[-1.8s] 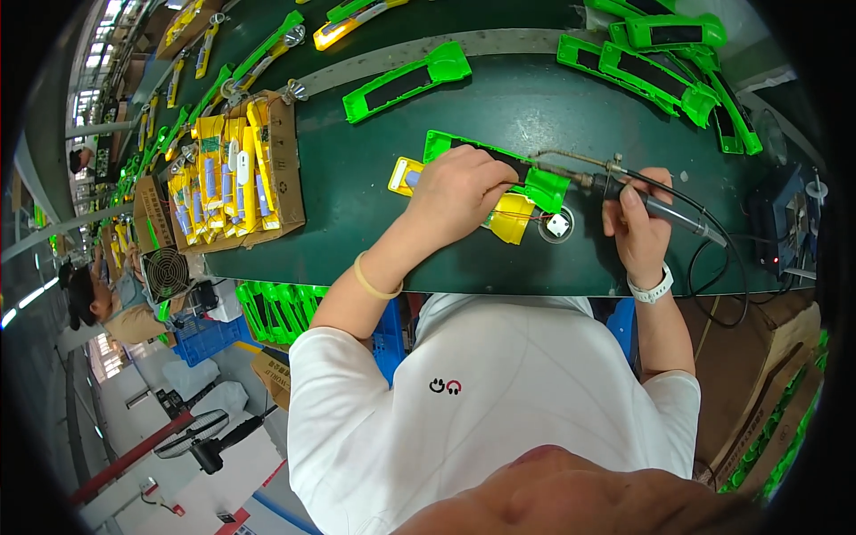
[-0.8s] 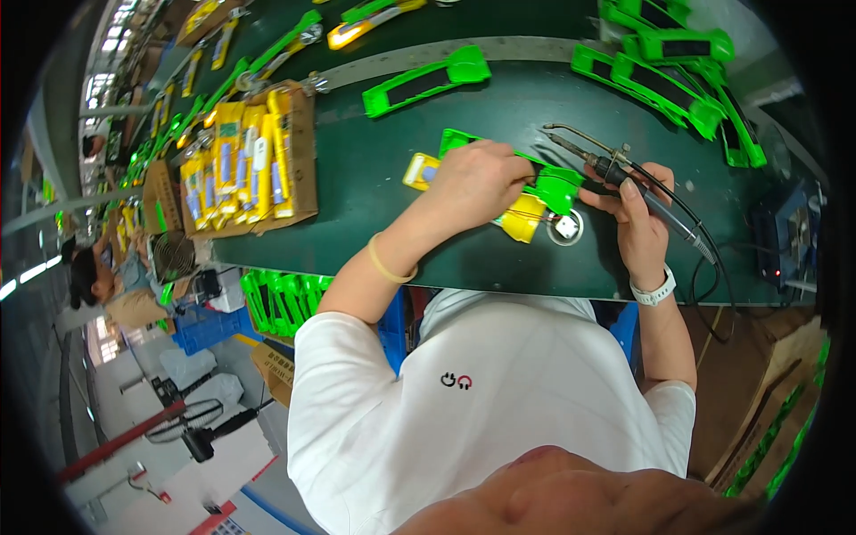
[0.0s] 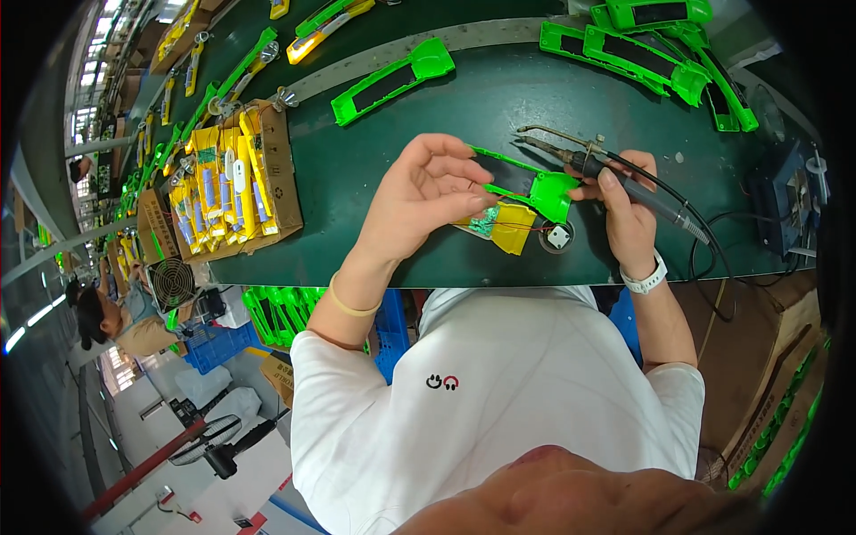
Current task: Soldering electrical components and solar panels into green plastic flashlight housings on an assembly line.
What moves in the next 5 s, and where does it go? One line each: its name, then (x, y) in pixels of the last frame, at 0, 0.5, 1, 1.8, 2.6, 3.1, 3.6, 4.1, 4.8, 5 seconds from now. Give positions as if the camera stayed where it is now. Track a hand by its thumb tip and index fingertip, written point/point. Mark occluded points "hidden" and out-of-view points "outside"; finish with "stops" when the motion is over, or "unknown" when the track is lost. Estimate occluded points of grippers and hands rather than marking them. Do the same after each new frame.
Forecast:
soldering iron: (619, 183) (566, 186) (557, 183) (712, 108) (579, 183) (576, 180) (726, 126) (726, 173) (656, 185) (661, 193)
green flashlight housing with solar panel: (515, 181) (483, 166) (484, 167) (511, 179) (487, 183) (478, 181) (506, 183) (494, 188) outside (333, 9)
yellow flashlight body with battery and circuit: (475, 218) (475, 218) (475, 218) (475, 218) (475, 218) (475, 218) (475, 218) (462, 213) outside (335, 19)
green flashlight housing with solar panel: (645, 60) (645, 60) (645, 60) (645, 60) (645, 60) (645, 60) (645, 60) (636, 109) (569, 132) (571, 126)
left hand: (482, 189)/(473, 160) (442, 172)/(448, 166) (442, 173)/(444, 167) (443, 169)/(445, 164) (448, 170)/(448, 165) (448, 168)/(449, 164) (439, 173)/(439, 167) (451, 163)/(459, 146) outside outside
right hand: (606, 174)/(613, 163) (544, 184)/(563, 172) (537, 185)/(556, 173) (717, 99)/(704, 80) (552, 182)/(570, 167) (558, 176)/(576, 165) (735, 129)/(724, 103) (745, 224)/(738, 175) (676, 206)/(664, 176) (676, 210)/(665, 183)

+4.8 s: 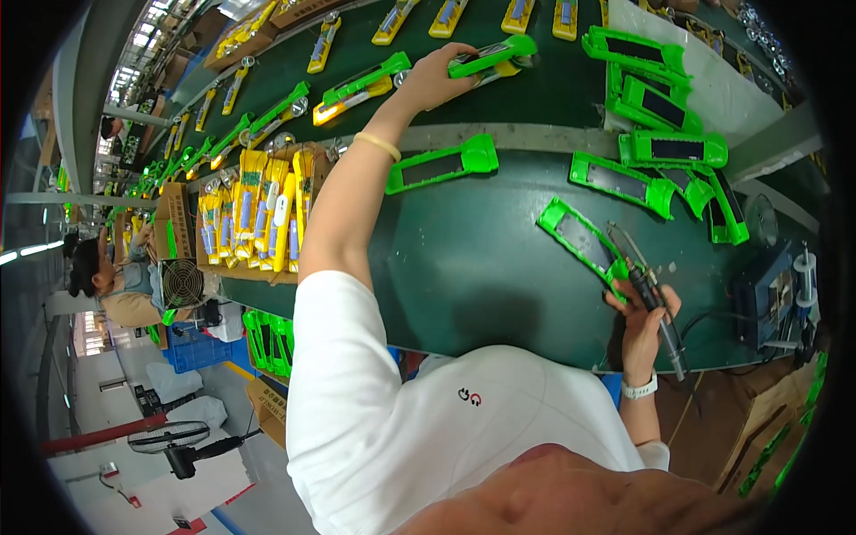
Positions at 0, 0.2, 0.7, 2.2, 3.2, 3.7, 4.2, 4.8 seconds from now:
soldering iron: (649, 294) (651, 302) (642, 299) (589, 300) (589, 302) (596, 303) (589, 304) (602, 299)
green flashlight housing with solar panel: (492, 56) (404, 97) stops
yellow flashlight body with battery and circuit: (481, 74) (404, 116) stops
green flashlight housing with solar panel: (586, 245) (589, 238) (575, 243) (489, 222) stops
yellow flashlight body with battery and circuit: (449, 13) (449, 13) (470, 4) (480, 257) stops
left hand: (478, 86)/(476, 58) (466, 55)/(456, 51) (470, 43)/(445, 21) (481, 263)/(478, 257) (482, 265)/(477, 258) (478, 270)/(488, 257) (481, 275)/(487, 269) (481, 274)/(486, 267)
right hand: (661, 314)/(657, 287) (661, 317)/(657, 292) (650, 310)/(643, 285) (571, 293)/(588, 287) (571, 297)/(588, 288) (587, 298)/(599, 289) (575, 299)/(590, 292) (596, 292)/(604, 285)

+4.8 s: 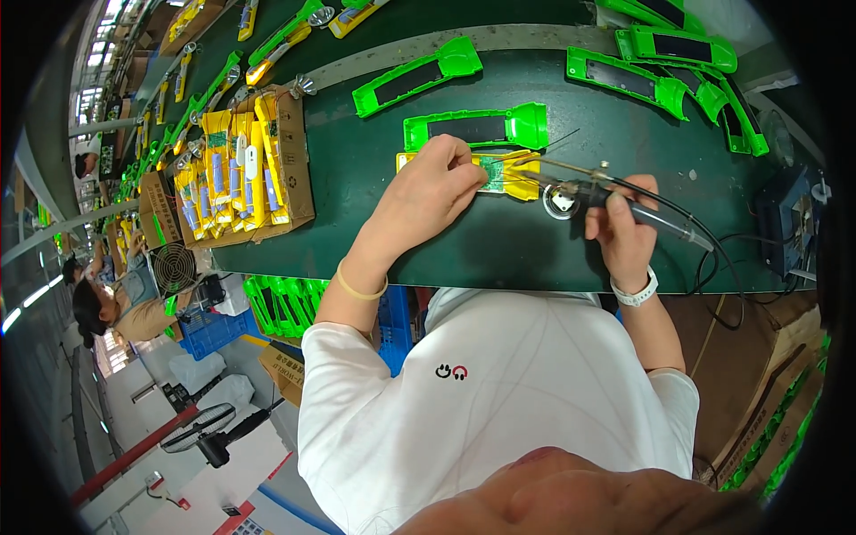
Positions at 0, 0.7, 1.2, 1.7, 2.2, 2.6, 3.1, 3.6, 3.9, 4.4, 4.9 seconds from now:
soldering iron: (619, 205) (664, 142) (632, 153) (614, 144) (608, 133) (633, 117) (600, 123) (605, 101) (627, 137) (641, 172) (587, 175)
green flashlight housing with solar panel: (475, 128) (477, 128) (477, 140) (477, 138) (476, 140) (477, 140) (477, 137) (478, 139) (513, 154) (528, 154) (518, 156)
yellow flashlight body with battery and circuit: (469, 173) (453, 177) (453, 177) (453, 177) (453, 177) (453, 177) (453, 177) (453, 177) (477, 184) (493, 193) (493, 193)
left hand: (475, 189)/(479, 181) (512, 151)/(509, 139) (491, 148)/(492, 142) (490, 144)/(489, 141) (490, 141)/(488, 139) (490, 140)/(485, 141) (490, 140)/(489, 138) (491, 140)/(486, 139) (524, 163)/(521, 159) (476, 164)/(476, 155) (474, 153)/(473, 146)
right hand: (611, 196)/(619, 189) (670, 134)/(666, 128) (618, 142)/(630, 140) (588, 140)/(602, 135) (579, 133)/(594, 126) (606, 110)/(620, 109) (571, 127)/(584, 116) (591, 92)/(584, 78) (625, 124)/(614, 117) (620, 163)/(632, 154) (565, 172)/(583, 163)

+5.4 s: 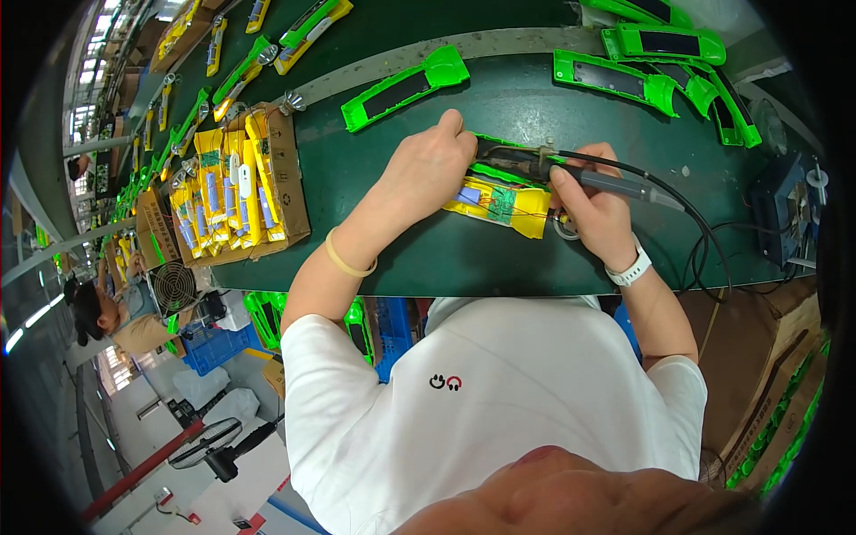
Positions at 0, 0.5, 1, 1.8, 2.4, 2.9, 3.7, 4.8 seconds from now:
soldering iron: (578, 175) (683, 132) (668, 158) (647, 168) (638, 164) (579, 146) (628, 180) (586, 200)
green flashlight housing with solar panel: (511, 160) (527, 166) (520, 180) outside outside stops
yellow flashlight body with battery and circuit: (487, 202) (487, 202) (487, 202) (396, 11) (347, 24) stops
green flashlight housing with solar panel: (614, 79) (602, 82) (580, 108) (564, 112) (545, 117) (471, 155) (465, 130) (465, 130)
yellow flashlight body with battery and circuit: hidden hidden hidden outside outside (486, 200) (457, 173) (459, 169)
left hand: (459, 161)/(460, 155) (462, 157)/(457, 155) (469, 169)/(478, 142) (387, 7)/outside outside (461, 217)/(465, 181) (467, 185)/(464, 159) (459, 179)/(456, 173)
right hand: (559, 176)/(575, 165) (697, 133)/(683, 116) (683, 160)/(668, 137) (664, 177)/(650, 156) (658, 170)/(648, 151) (597, 145)/(581, 133) (624, 172)/(625, 158) (553, 200)/(572, 188)

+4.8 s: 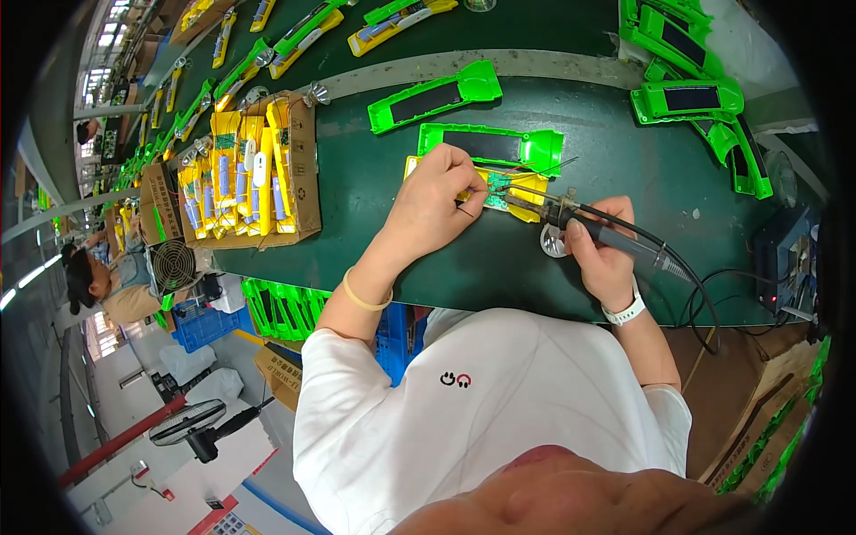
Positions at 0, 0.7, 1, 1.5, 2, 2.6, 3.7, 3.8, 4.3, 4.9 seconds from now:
soldering iron: (599, 231) (615, 233) (607, 231) (601, 239) (635, 236) (668, 220) (636, 188) (629, 178) (593, 134) (642, 219)
green flashlight housing with solar panel: (490, 147) (490, 147) (490, 147) (490, 147) (490, 147) (490, 147) (473, 161) (471, 161) (474, 164) (489, 188)
yellow flashlight body with battery and circuit: (479, 185) (478, 187) (479, 187) (478, 184) (481, 188) (462, 208) stops
left hand: (478, 195)/(477, 189) (450, 199)/(433, 184) (474, 204)/(477, 197) (473, 209)/(485, 202) (478, 204)/(486, 198) (509, 173)/(506, 158) (488, 169)/(488, 169) (490, 166)/(489, 164) (496, 171)/(489, 167) (503, 203)/(504, 198)
right hand: (567, 227)/(587, 218) (600, 227)/(613, 220) (595, 227)/(609, 220) (581, 232)/(599, 223) (618, 225)/(630, 219) (676, 211)/(668, 208) (627, 178)/(637, 173) (619, 174)/(630, 167) (589, 125)/(581, 113) (627, 211)/(638, 201)

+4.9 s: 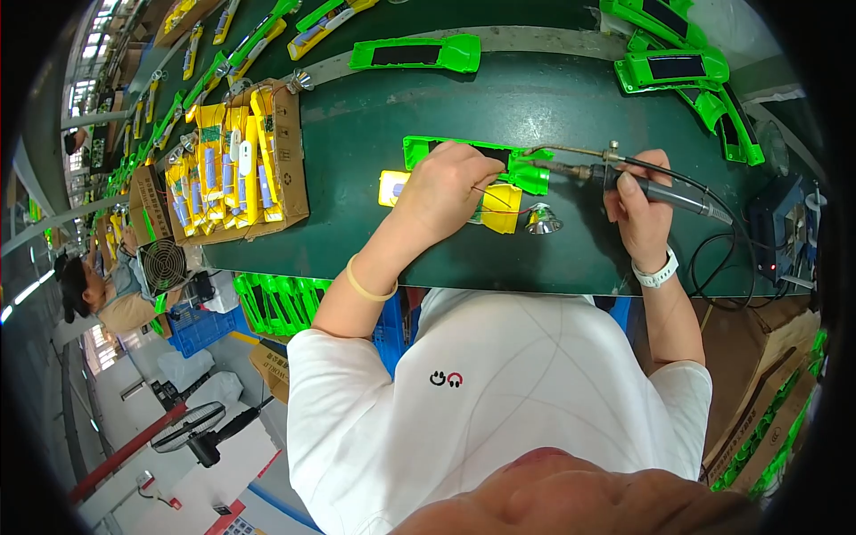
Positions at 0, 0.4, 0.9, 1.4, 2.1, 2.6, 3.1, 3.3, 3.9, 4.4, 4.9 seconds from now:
soldering iron: (635, 185) (614, 190) (623, 182) (610, 154) (621, 196) (570, 190) (567, 185) (628, 173) (588, 72) (575, 165) (568, 166)
green flashlight housing with solar panel: (477, 162) (478, 161) (476, 159) (492, 166) (515, 176) (498, 174) (501, 170) (514, 174) stops
yellow flashlight body with battery and circuit: (451, 198) (451, 198) (451, 198) (463, 203) (481, 210) stops
left hand: (493, 176)/(493, 171) (492, 170)/(494, 166) (493, 166)/(491, 164) (510, 175)/(507, 172) (451, 182)/(452, 172) (456, 165)/(455, 164) stops
right hand: (620, 176)/(631, 167) (594, 186)/(611, 176) (601, 173)/(613, 167) (596, 147)/(599, 135) (603, 189)/(618, 177) (546, 189)/(567, 178) (548, 184)/(567, 175) (610, 159)/(618, 153) (580, 67)/(577, 61) (552, 159)/(570, 155) (543, 162)/(563, 156)

